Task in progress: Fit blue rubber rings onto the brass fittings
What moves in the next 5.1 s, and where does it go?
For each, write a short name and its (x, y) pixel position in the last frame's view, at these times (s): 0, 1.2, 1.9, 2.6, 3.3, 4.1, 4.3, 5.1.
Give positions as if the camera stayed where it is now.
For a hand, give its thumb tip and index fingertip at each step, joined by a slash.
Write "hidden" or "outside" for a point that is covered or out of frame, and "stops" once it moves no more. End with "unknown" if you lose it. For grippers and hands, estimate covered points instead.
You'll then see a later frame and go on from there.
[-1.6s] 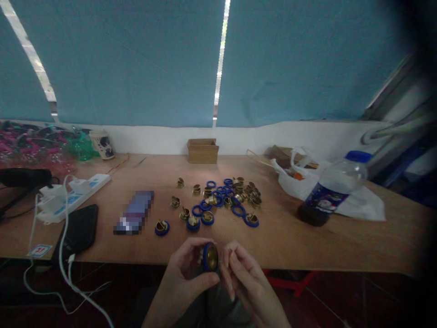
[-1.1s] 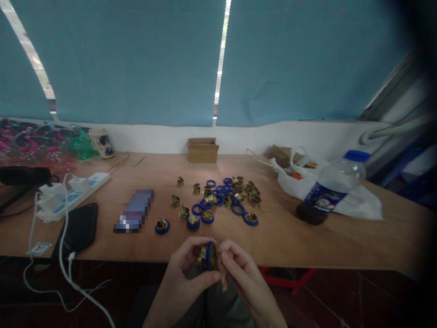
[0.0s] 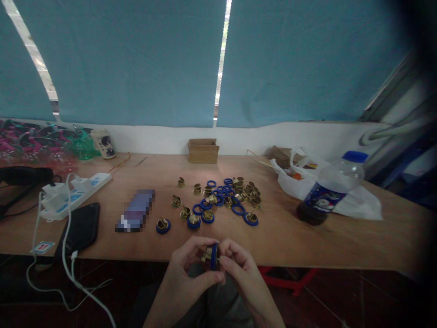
brass fitting with blue ring: (213, 257) (209, 262) (210, 263) (209, 261) (210, 259) (210, 241) (202, 238) (186, 244)
left hand: (222, 274)/(217, 245) (218, 273)/(218, 253) (218, 274)/(220, 254) (203, 241)/(206, 261) (203, 240)/(209, 259) (207, 245)/(208, 231) (205, 243)/(201, 229) (188, 247)/(183, 222)
right hand: (219, 255)/(224, 263) (218, 254)/(222, 264) (219, 257)/(222, 267) (213, 250)/(216, 272) (214, 245)/(215, 267) (213, 254)/(209, 261) (209, 259)/(202, 252) (218, 243)/(211, 243)

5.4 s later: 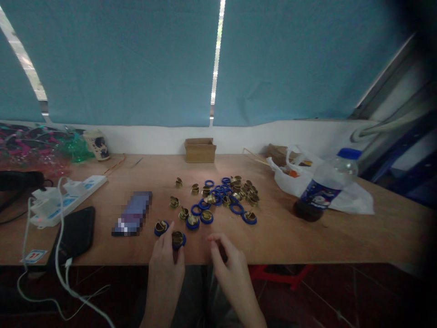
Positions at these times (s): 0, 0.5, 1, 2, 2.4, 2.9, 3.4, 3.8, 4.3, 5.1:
brass fitting with blue ring: (178, 240) (169, 231) (169, 235) stops
brass fitting with blue ring: (193, 222) (193, 221) (207, 238) (206, 245) (207, 252) (206, 255) (206, 246) (208, 252) stops
left hand: (178, 244)/(175, 223) (178, 238)/(178, 236) (204, 242)/(208, 254) (202, 244)/(206, 246) (199, 246)/(205, 244) (196, 247)/(200, 248) (203, 250)/(202, 238) (208, 256)/(206, 238) (205, 255)/(204, 237) (195, 244)/(203, 235)
right hand: (213, 241)/(207, 244) (192, 223)/(194, 218) (209, 245)/(206, 234) (213, 250)/(206, 243) (217, 256)/(208, 248) (213, 250)/(210, 264) (214, 243)/(211, 258) (215, 249)/(210, 262) (215, 248)/(202, 247) (217, 246)/(207, 244)

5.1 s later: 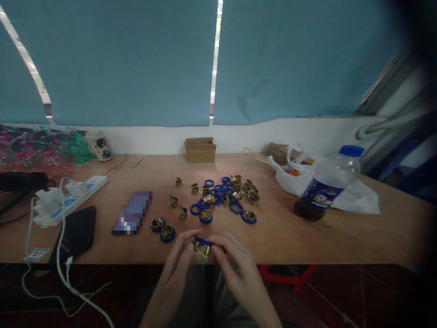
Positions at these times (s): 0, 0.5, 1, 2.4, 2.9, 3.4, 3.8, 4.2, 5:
brass fitting with blue ring: (202, 249) (192, 242) (197, 247) (195, 250) (197, 251) (197, 251) (197, 252) (199, 253) (201, 256)
left hand: (192, 243)/(200, 233) (201, 249)/(191, 229) (206, 256)/(201, 235) (204, 259)/(200, 236) (206, 261)/(202, 237) (205, 262)/(201, 236) (206, 262)/(200, 236) (207, 263)/(201, 236) (210, 269)/(203, 245)
right hand: (214, 245)/(204, 243) (227, 230)/(223, 227) (230, 214)/(235, 216) (223, 222)/(229, 225) (224, 224)/(230, 226) (225, 224)/(227, 234) (227, 221)/(229, 234) (242, 231)/(234, 246) (229, 239)/(222, 251)

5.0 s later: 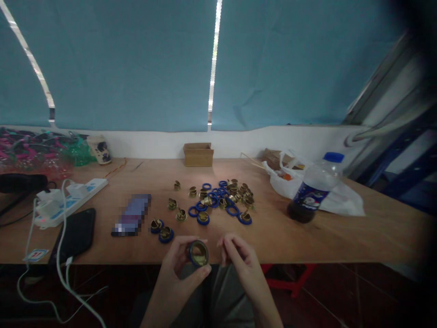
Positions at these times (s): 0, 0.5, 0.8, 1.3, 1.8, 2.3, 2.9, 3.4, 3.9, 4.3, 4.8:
brass fitting with blue ring: (199, 253) (199, 255) (199, 256) (199, 258) (201, 259) (203, 263) (206, 268) (203, 265) (200, 264) (198, 262) (196, 260)
left hand: (206, 266)/(200, 244) (207, 269)/(201, 240) (208, 271)/(204, 241) (205, 267)/(204, 244) (208, 269)/(208, 247) (207, 272)/(208, 251) (208, 286)/(213, 251) (210, 269)/(214, 260) (196, 260)/(206, 250) (192, 264)/(197, 250) (188, 274)/(191, 254)
right hand: (224, 238)/(218, 249) (214, 246)/(210, 269) (212, 248)/(209, 265) (210, 248)/(210, 267) (209, 252)/(214, 271) (209, 258)/(215, 273) (212, 258)/(217, 273) (206, 250)/(212, 268) (199, 246)/(206, 269) (198, 245)/(202, 266) (196, 243)/(200, 266)

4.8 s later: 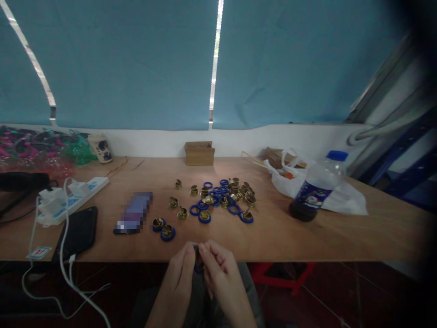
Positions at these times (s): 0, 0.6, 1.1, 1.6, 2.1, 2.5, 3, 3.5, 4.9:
brass fitting with blue ring: (198, 258) (197, 257) (198, 252) (203, 247) (200, 246) (204, 250) (191, 247) (178, 235) (176, 232)
brass fitting with blue ring: (204, 216) (204, 216) (204, 216) (204, 216) (204, 216) (204, 216) (204, 216) (204, 216) (198, 246)
left hand: (190, 272)/(193, 252) (187, 272)/(192, 251) (187, 250)/(194, 241) (200, 257)/(201, 235) (199, 255)/(195, 235) (204, 260)/(199, 239) (193, 251)/(197, 236) (173, 241)/(177, 224) (203, 253)/(200, 234)
right hand: (198, 241)/(202, 264) (196, 241)/(201, 263) (209, 238)/(209, 257) (210, 253)/(207, 256) (214, 253)/(205, 270) (216, 246)/(209, 265) (230, 232)/(226, 246) (237, 225)/(233, 233) (205, 247)/(208, 239)

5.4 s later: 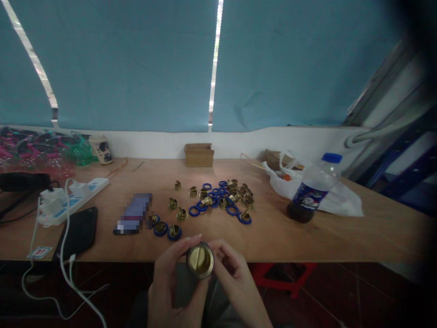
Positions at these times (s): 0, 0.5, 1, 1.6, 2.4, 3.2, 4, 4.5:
brass fitting with blue ring: (200, 260) (197, 260) (208, 256) (200, 236) (191, 230) stops
brass fitting: (182, 214) (182, 214) (182, 214) (181, 212) (186, 209) (203, 241) (202, 242) (208, 241)
blue rubber ring: (202, 206) (202, 206) (202, 206) (202, 206) (201, 202) (205, 240) (202, 238) (206, 237)
left hand: (204, 268)/(188, 243) (200, 262)/(187, 242) (207, 263)/(212, 240) (184, 214)/(181, 211) (194, 214)/(186, 208) (211, 250)/(202, 232) (195, 238)/(200, 232) (205, 242)/(210, 245)
right hand: (206, 250)/(205, 260) (211, 255)/(206, 257) (218, 249)/(205, 241) (194, 246)/(198, 231) (204, 209)/(202, 210) (205, 251)/(205, 229) (212, 246)/(206, 231) (219, 243)/(210, 226)

